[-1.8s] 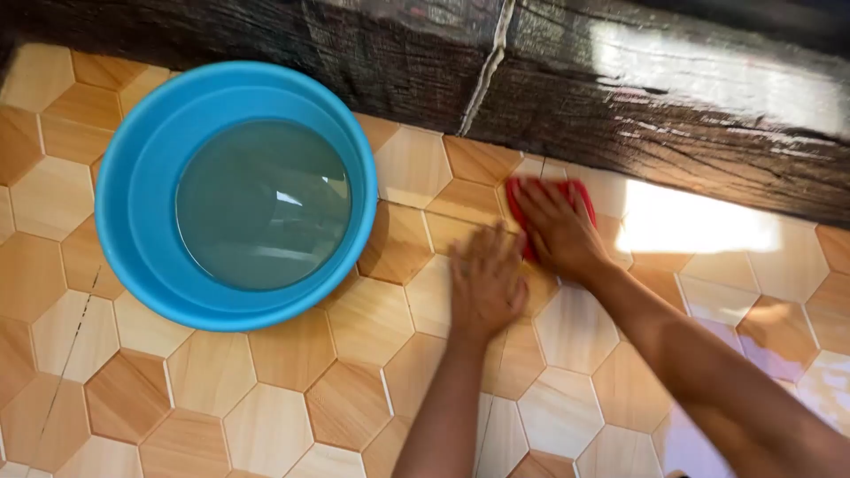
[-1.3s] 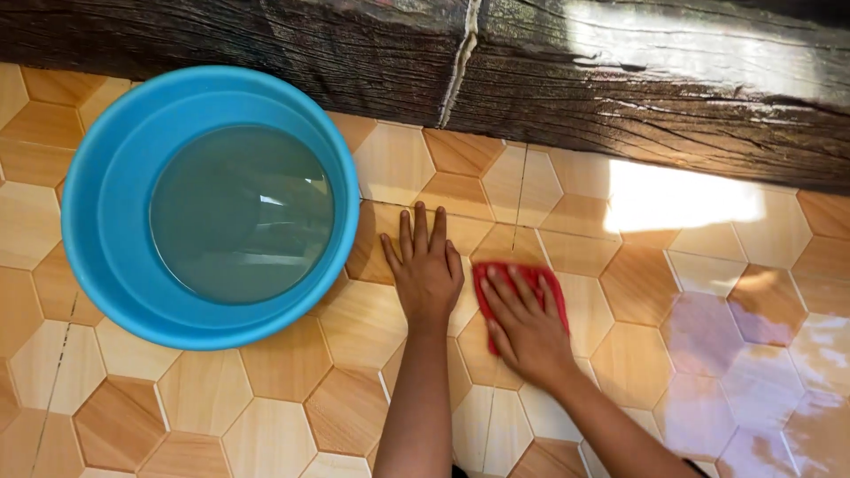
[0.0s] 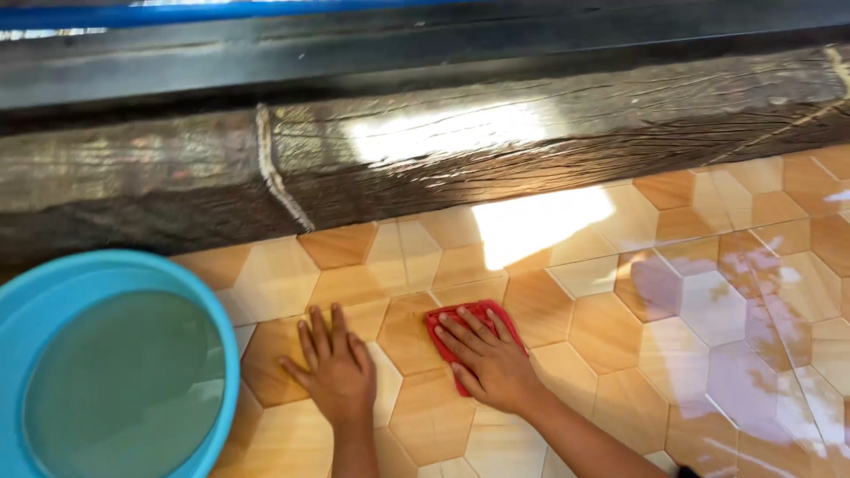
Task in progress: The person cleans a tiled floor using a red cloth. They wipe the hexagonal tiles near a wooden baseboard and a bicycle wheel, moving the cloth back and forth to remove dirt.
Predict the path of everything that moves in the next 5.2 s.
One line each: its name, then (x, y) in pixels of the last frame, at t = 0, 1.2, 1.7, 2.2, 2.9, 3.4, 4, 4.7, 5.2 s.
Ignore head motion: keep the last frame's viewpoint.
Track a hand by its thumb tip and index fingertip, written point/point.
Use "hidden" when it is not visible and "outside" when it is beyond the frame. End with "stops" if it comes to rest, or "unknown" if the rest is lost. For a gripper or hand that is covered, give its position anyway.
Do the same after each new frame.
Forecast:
red cloth: (475, 343) (698, 235) (637, 321) (806, 290) (712, 232) (785, 227) (732, 235) (674, 224) (821, 225)
left hand: (350, 337)/(334, 306) (587, 294)/(574, 265) (609, 309)/(588, 280) (676, 311)/(667, 279) (679, 288)/(682, 256) (683, 286)/(680, 255) (682, 283)/(670, 250) (681, 285)/(661, 261) (692, 278)/(676, 248)
right hand: (455, 364)/(439, 327) (667, 243)/(677, 212) (610, 362)/(599, 311) (764, 285)/(784, 257) (679, 246)/(672, 213) (748, 220)/(763, 194) (709, 249)/(701, 215) (649, 248)/(639, 205) (795, 223)/(806, 198)

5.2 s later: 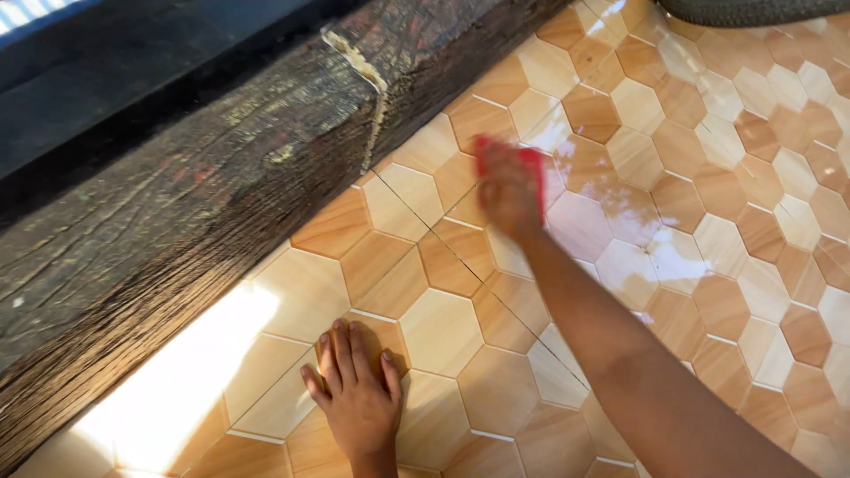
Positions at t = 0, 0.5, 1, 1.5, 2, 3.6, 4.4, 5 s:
red cloth: (510, 178) (435, 278) (544, 320) (599, 242) (557, 252) (599, 112) (545, 102) (511, 172)
left hand: (383, 354)/(351, 327) (385, 356)/(355, 327) (485, 363)/(458, 320) (565, 312)/(538, 274) (562, 269)/(536, 233) (530, 212)/(502, 183) (504, 152)/(466, 126) (538, 138)/(499, 114)
right hand: (488, 186)/(486, 153) (414, 302)/(397, 266) (535, 349)/(517, 310) (570, 263)/(569, 225) (536, 288)/(519, 262) (572, 135)/(568, 101) (549, 92)/(525, 81) (500, 216)/(471, 187)

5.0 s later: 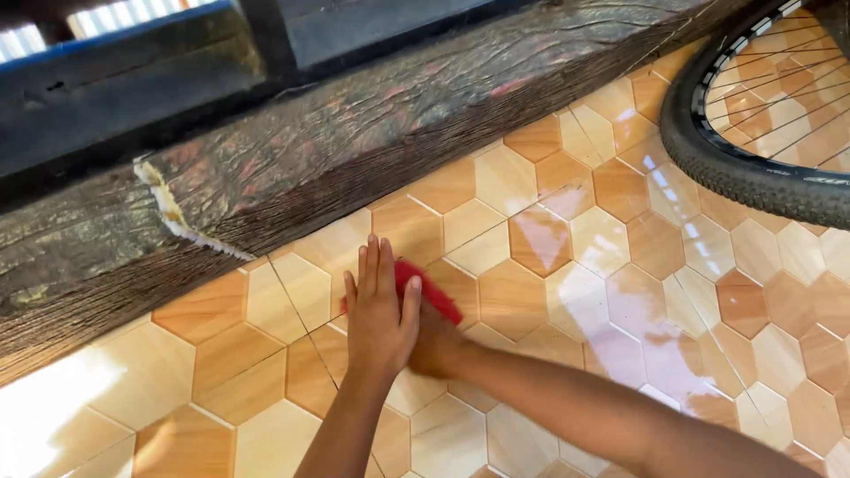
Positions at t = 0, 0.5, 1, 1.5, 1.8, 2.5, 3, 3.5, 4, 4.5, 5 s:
red cloth: (414, 292) (442, 205) (460, 220) (419, 248) (521, 171) (274, 377) (444, 209) (522, 196) (380, 287) (501, 184) (382, 292)
left hand: (413, 286)/(385, 246) (383, 300)/(359, 264) (385, 324)/(359, 284) (378, 324)/(354, 286) (381, 320)/(358, 283) (326, 329)/(302, 296) (342, 299)/(325, 263) (351, 304)/(328, 269) stops
right hand: (386, 339)/(366, 298) (428, 228)/(416, 211) (439, 237)/(430, 201) (401, 275)/(383, 240) (497, 180)/(492, 152) (331, 336)/(313, 296) (432, 234)/(411, 202) (496, 205)/(498, 172) (362, 316)/(337, 285) (481, 197)/(471, 167) (361, 321)/(345, 276)

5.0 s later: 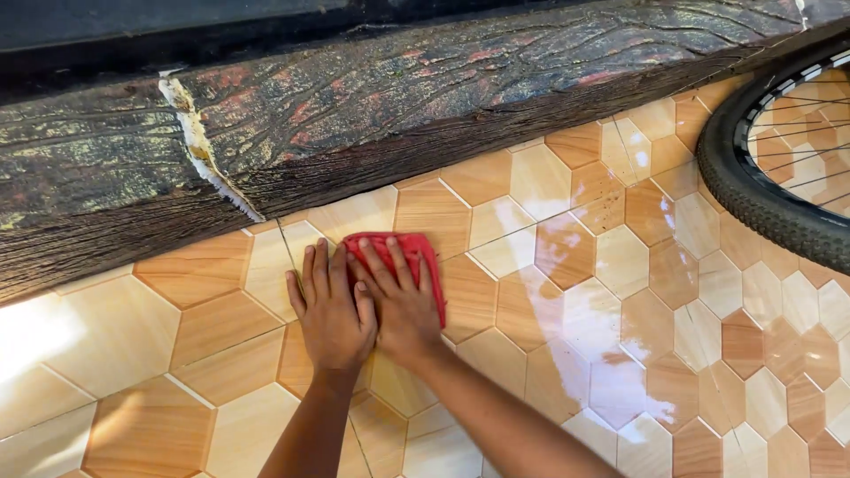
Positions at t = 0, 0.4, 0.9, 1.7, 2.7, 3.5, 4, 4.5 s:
red cloth: (394, 276) (503, 199) (544, 181) (551, 182) (396, 256) (435, 280) (286, 270) (567, 201)
left hand: (365, 284)/(341, 248) (365, 285)/(342, 246) (370, 285)/(340, 243) (371, 288)/(350, 248) (371, 291)/(341, 245) (371, 305)/(347, 256) (345, 304)/(338, 256) (356, 296)/(347, 251)
right hand: (367, 304)/(357, 252) (483, 229)/(473, 188) (513, 189)/(524, 152) (526, 194)/(525, 156) (378, 285)/(357, 251) (404, 300)/(403, 254) (325, 291)/(317, 260) (542, 201)/(556, 170)

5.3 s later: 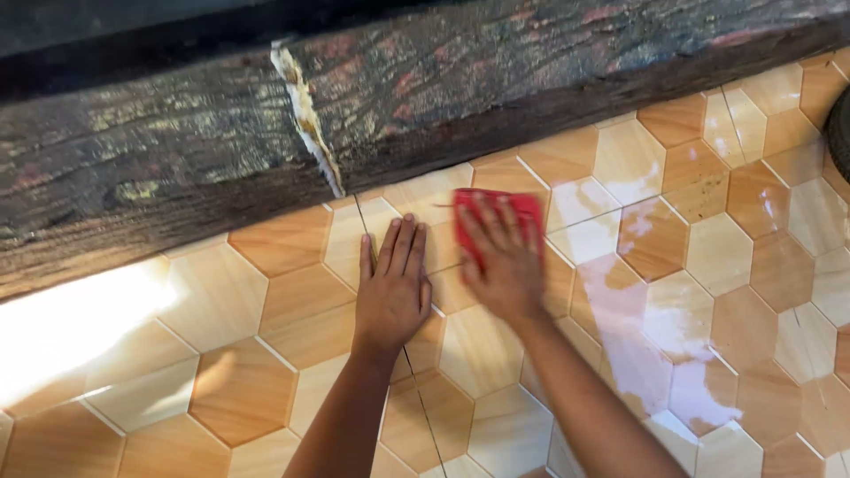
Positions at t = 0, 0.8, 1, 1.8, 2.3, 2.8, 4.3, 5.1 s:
red cloth: (499, 230) (544, 205) (462, 250) (642, 165) (573, 181) (651, 156) (473, 256) (697, 178)
left hand: (423, 273)/(424, 225) (433, 269)/(424, 223) (425, 265)/(420, 225) (425, 268)/(423, 220) (426, 270)/(424, 223) (427, 269)/(424, 220) (439, 277)/(431, 226) (450, 282)/(443, 234)
right hand: (467, 251)/(461, 207) (508, 221)/(516, 176) (428, 258)/(423, 218) (616, 161)/(632, 127) (544, 197)/(546, 154) (623, 157)/(643, 123) (441, 275)/(443, 227) (665, 176)/(686, 146)

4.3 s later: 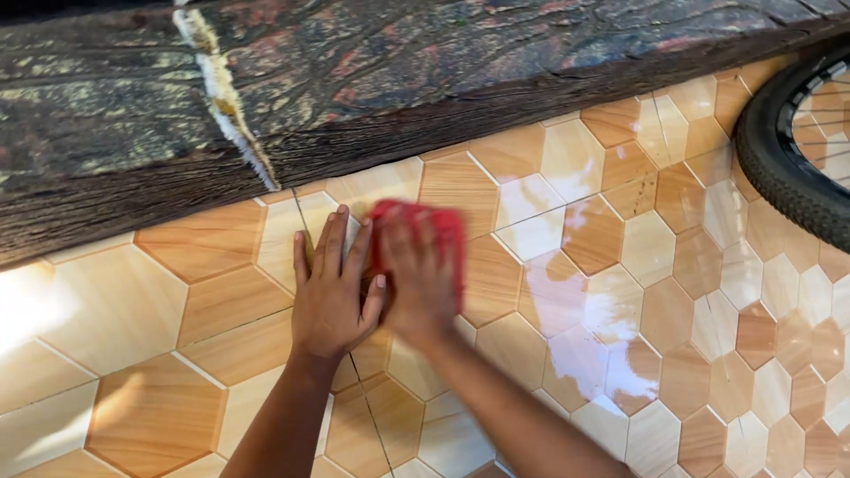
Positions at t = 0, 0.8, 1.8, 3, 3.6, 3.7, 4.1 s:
red cloth: (416, 252) (627, 176) (543, 173) (508, 188) (566, 180) (529, 190) (401, 255)
left hand: (379, 276)/(369, 220) (390, 280)/(383, 230) (382, 273)/(374, 234) (387, 279)/(386, 238) (387, 278)/(382, 238) (389, 278)/(380, 235) (384, 275)/(378, 231)
right hand: (382, 272)/(384, 222) (599, 173)/(617, 145) (516, 201)/(513, 163) (482, 217)/(476, 179) (538, 185)/(559, 151) (500, 205)/(516, 164) (360, 305)/(353, 254)

